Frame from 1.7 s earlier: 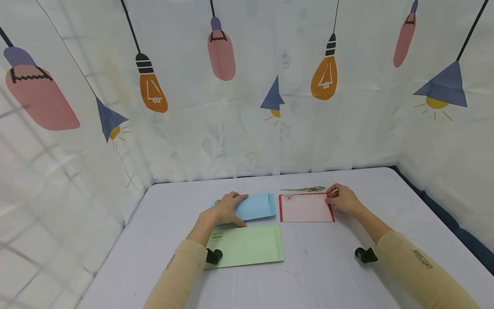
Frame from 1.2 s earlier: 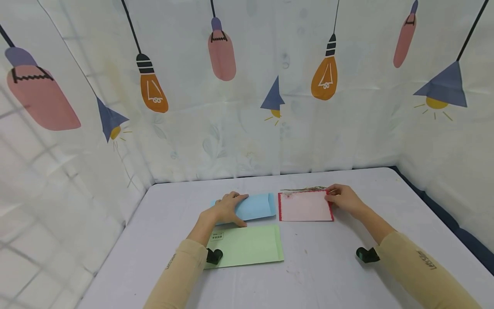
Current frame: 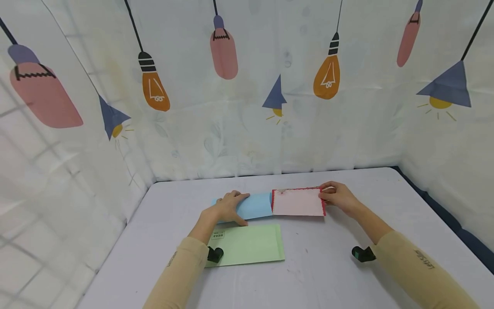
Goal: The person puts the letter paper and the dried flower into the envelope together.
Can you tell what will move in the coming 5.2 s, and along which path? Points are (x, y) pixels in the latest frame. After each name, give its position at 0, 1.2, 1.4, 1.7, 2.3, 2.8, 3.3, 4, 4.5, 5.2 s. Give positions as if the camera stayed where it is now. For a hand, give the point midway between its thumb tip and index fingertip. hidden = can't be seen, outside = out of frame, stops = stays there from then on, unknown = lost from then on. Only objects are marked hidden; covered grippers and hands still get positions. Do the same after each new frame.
pink letter paper with red border: (299, 203) (295, 203) (292, 202) (289, 203) (283, 203) (278, 204) stops
right hand: (313, 193) (308, 193) (306, 193) (303, 191) (298, 193) (292, 195) (287, 198) (285, 202) (283, 202) (276, 204)

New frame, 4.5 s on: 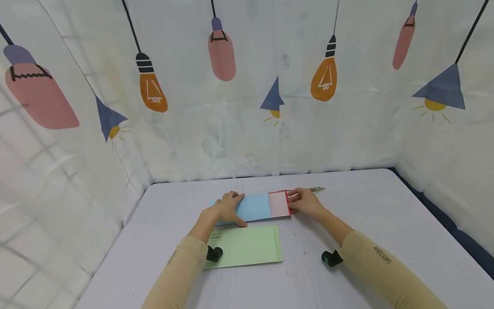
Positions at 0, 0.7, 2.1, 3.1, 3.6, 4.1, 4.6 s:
right hand: (281, 203) (274, 205) (263, 206) (274, 207) (293, 201) (311, 191) (313, 188)

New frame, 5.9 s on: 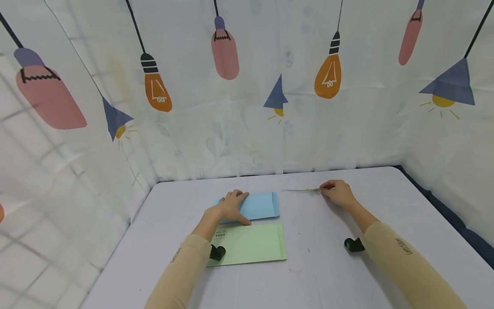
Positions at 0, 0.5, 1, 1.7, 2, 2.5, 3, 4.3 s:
dried flower sprig: (307, 191) (305, 193) (302, 196) (294, 198) (289, 200) (283, 201) (278, 201) (275, 204)
right hand: (315, 190) (313, 193) (309, 195) (298, 198) (294, 198) (287, 199) (282, 201) (272, 205)

